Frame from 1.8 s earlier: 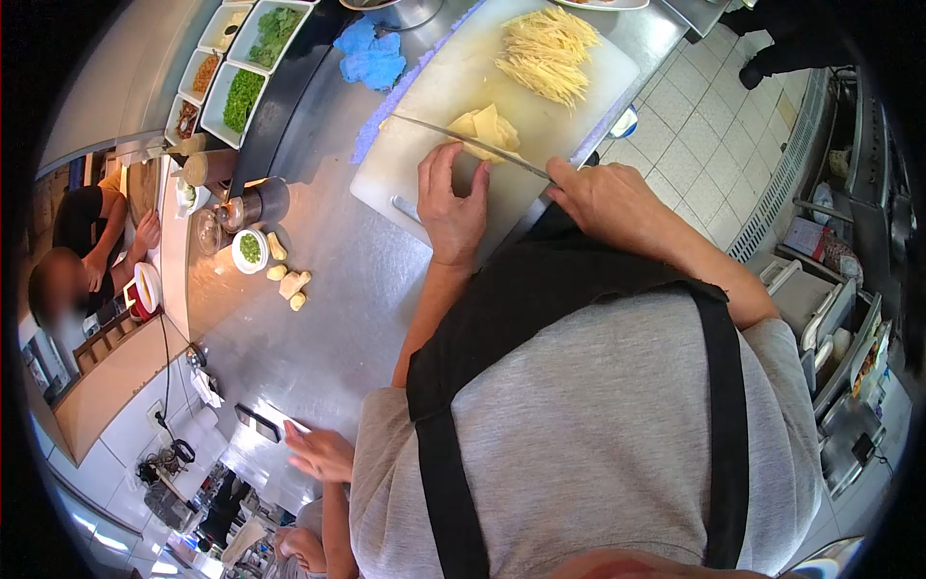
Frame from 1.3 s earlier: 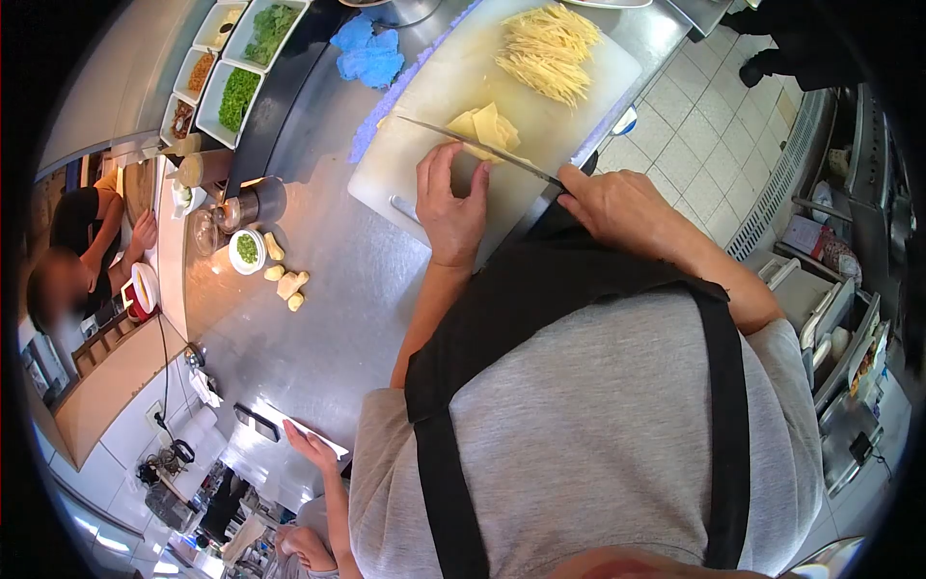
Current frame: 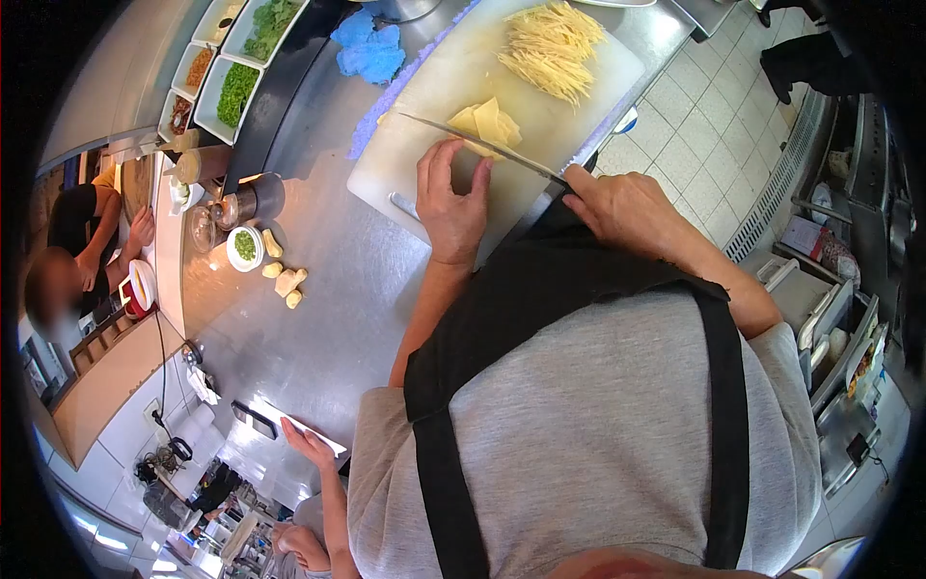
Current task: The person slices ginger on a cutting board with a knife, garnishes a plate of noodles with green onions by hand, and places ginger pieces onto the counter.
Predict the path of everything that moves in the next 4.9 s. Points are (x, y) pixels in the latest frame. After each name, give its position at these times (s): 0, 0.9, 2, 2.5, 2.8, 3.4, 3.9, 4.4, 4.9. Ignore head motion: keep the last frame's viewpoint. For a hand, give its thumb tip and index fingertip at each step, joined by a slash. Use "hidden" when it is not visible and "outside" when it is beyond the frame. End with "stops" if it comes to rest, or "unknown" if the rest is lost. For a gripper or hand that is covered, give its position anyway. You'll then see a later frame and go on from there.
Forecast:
black-handled chef's knife: (495, 151) (475, 143) (482, 162) (484, 162) (489, 165) (508, 149) (573, 147) (576, 163) (576, 164)
peeled ginger chunk: (479, 151) (475, 150) hidden (455, 213) stops
stack of flat ginger slices: (488, 122) (488, 122) (488, 122) (493, 131) stops
left hand: (488, 164)/(460, 143) (486, 164)/(459, 142) (456, 178)/(465, 152) (463, 127)/(462, 122) (460, 138)/(463, 113) (436, 152)/(440, 145) (463, 132)/(461, 121) (468, 147)/(457, 139) (458, 135)/(449, 124)
right hand: (569, 200)/(583, 186) (535, 189)/(548, 174) (535, 215)/(539, 183) (534, 218)/(529, 181) (536, 218)/(530, 177) (569, 213)/(565, 177) (617, 222)/(615, 186) (620, 234)/(617, 200) (619, 233)/(617, 200)

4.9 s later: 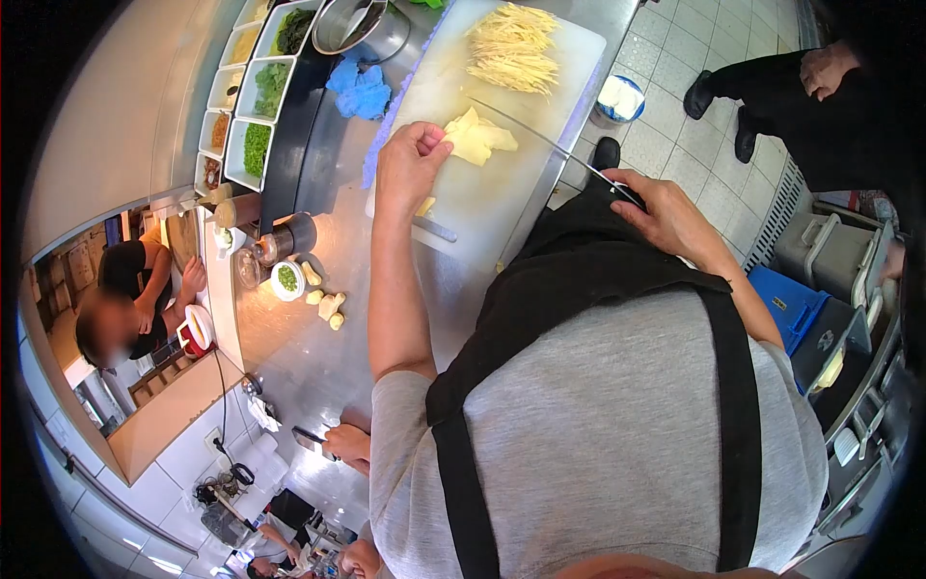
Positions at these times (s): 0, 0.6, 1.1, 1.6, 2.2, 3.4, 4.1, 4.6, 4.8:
black-handled chef's knife: (557, 149) (556, 145) (553, 142) (556, 142) hidden (584, 166) (602, 165) (526, 112) (519, 117)
stack of flat ginger slices: (479, 136) (485, 137) (474, 138) (474, 137) (477, 139) (474, 139) (473, 118) (465, 122) (462, 125)
left hand: (448, 148)/(438, 141) (480, 144)/(474, 133) (449, 151)/(449, 143) (448, 143)/(440, 129) (469, 120)/(461, 114) (471, 164)/(467, 141) (474, 141)/(473, 118) (471, 152)/(461, 133) (471, 152)/(460, 136)

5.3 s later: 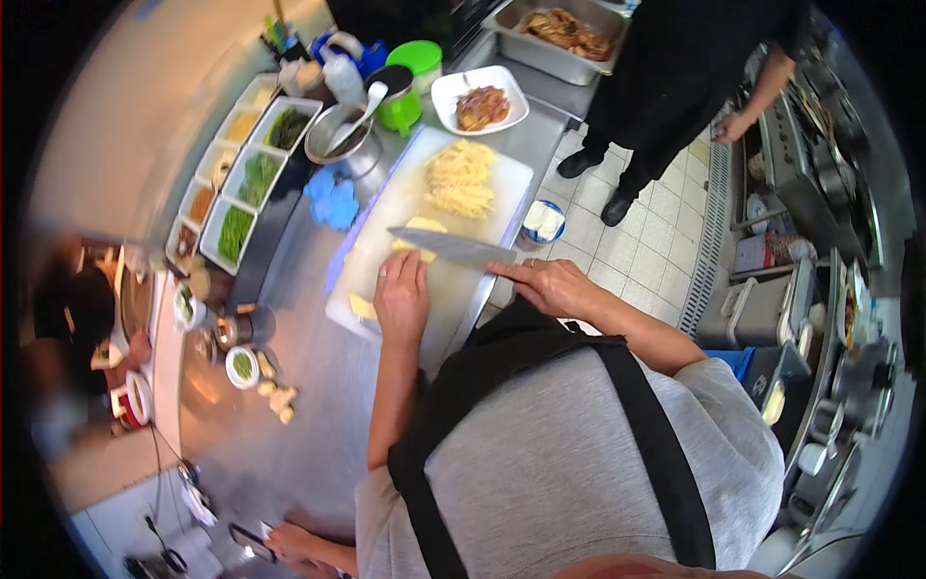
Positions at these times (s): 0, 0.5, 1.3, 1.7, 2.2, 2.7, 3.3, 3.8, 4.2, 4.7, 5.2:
black-handled chef's knife: (469, 252) (411, 280) (416, 290) (416, 290) (416, 290) (416, 290) (416, 290) (416, 290) (416, 290) (416, 290) hidden
white plate of noodles: hidden hidden outside outside outside outside (632, 3) (642, 26) (577, 167) (541, 316) (390, 358)
left hand: (423, 269)/(417, 253) (383, 316)/(365, 311) (535, 208)/(531, 207) (585, 183)/(588, 177) (560, 136)/(560, 133) (563, 118)/(561, 122) (582, 139)/(581, 143) (606, 155)/(592, 162) (575, 248)/(544, 229) (522, 419)/(495, 381) (394, 455)/(385, 416)
right hand: (519, 289)/(493, 266) (451, 306)/(433, 290) (649, 105)/(643, 87) (675, 32)/(676, 24) (628, 14)/(624, 18) outside (654, 26)/(648, 25) (692, 53)/(676, 49) (631, 160)/(605, 160) (450, 242)/(436, 254) (256, 183)/(255, 179)

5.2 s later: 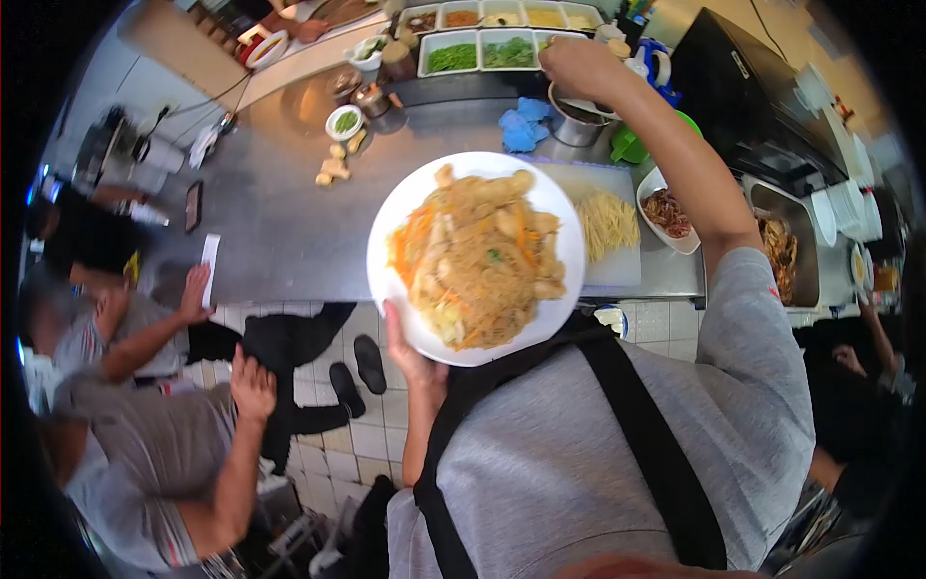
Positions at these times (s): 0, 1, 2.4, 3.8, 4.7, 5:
white plate of noodles: (476, 258) (395, 180) (397, 169) (396, 174) (391, 173) (389, 170)
blue cloth: (525, 124) (525, 124) (525, 124) (524, 137) (441, 105) (569, 140)
black tongs: hidden (583, 112) (441, 128) hidden hidden hidden
left hand: (383, 303)/(408, 278) (317, 194)/(352, 186) (332, 178)/(366, 170) (332, 184)/(364, 177) (337, 170)/(370, 168) (328, 180)/(360, 172)
right hand: (554, 71)/(555, 68) (598, 121)/(601, 117) (472, 125)/(464, 112) (505, 122)/(510, 120) (431, 107)/(430, 98) (500, 79)/(504, 82)

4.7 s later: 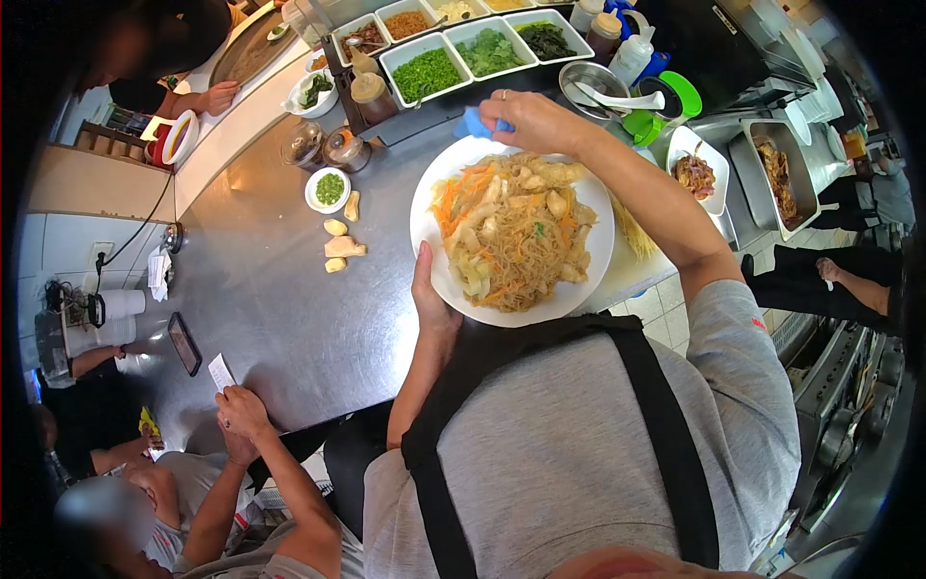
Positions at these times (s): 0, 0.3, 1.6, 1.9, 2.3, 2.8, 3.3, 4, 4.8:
white plate of noodles: (512, 230) (501, 229) (486, 246) (476, 266) (478, 268) (476, 261) (477, 251) (474, 246) (469, 260)
blue cloth: (480, 124) (610, 132) stops
pinch of chopped green onions: hidden hidden hidden hidden (426, 164) (434, 159) (512, 262) (485, 260) (479, 276)
left hand: (423, 243)/(446, 224) (417, 259)/(437, 232) (428, 308)/(436, 274) (437, 334)/(436, 303) (444, 338)/(440, 310) (441, 333)/(437, 303) (442, 323)/(437, 285) (435, 326)/(433, 288) (439, 336)/(432, 306)
right hand: (498, 136)/(496, 125) (547, 86)/(550, 87) (484, 25)/(480, 20) (431, 145)/(422, 147) (431, 158)/(423, 157) (427, 160)/(423, 158) (499, 246)/(490, 242) (474, 25)/(473, 27) (447, 34)/(434, 31)

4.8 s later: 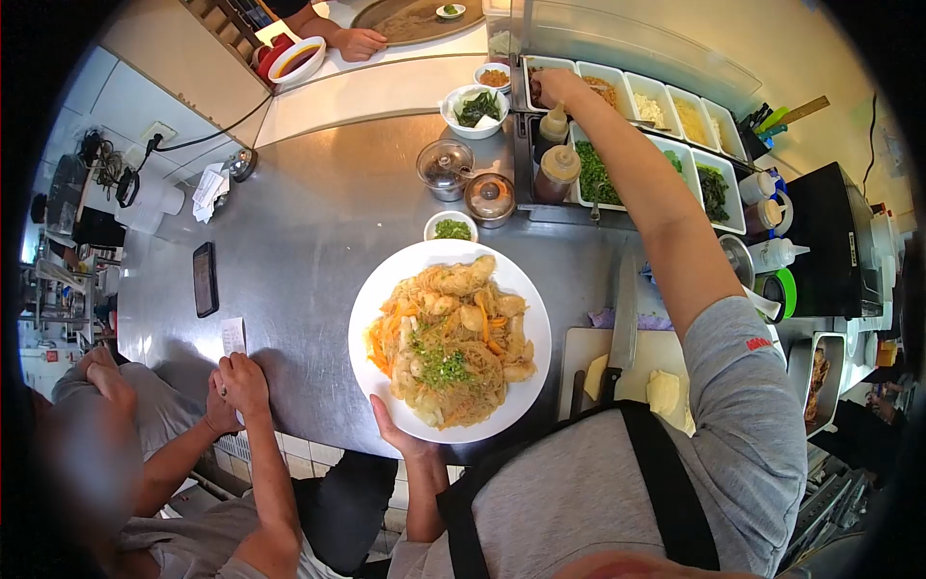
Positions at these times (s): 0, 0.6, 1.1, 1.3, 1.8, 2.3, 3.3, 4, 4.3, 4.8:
black-handled chef's knife: (621, 347) (621, 347) (621, 347) (621, 347) (621, 347) (621, 347) (621, 347) (621, 347) (621, 347) (593, 371)
white plate of noodles: (450, 340) (456, 336) (460, 421) (449, 425) (287, 259) (308, 158) (336, 94) stops
pinch of chopped green onions: (441, 365) (455, 338) (456, 355) (443, 354) (297, 223) (316, 138) hidden hidden hidden hidden
pinch of brown fried shallots: (538, 90) (553, 89) (445, 382) (414, 401) (301, 207) (322, 127) hidden hidden hidden hidden
left hand: (369, 399)/(385, 366) (368, 379)/(390, 342) (364, 390)/(398, 346) (353, 384)/(389, 343) (255, 281)/(273, 247) (277, 186)/(294, 166) (421, 82)/(419, 63) (359, 291)/(375, 284) (455, 390)/(458, 388) (542, 408)/(552, 390)
right hand: (545, 97)/(535, 88) (556, 91)/(548, 82) (448, 384)/(447, 367) (418, 398)/(391, 381) (667, 441)/(663, 435) (659, 515)/(667, 511) (570, 504)/(571, 502) (619, 494)/(612, 497) (626, 461)/(631, 437) (594, 431)/(610, 390)

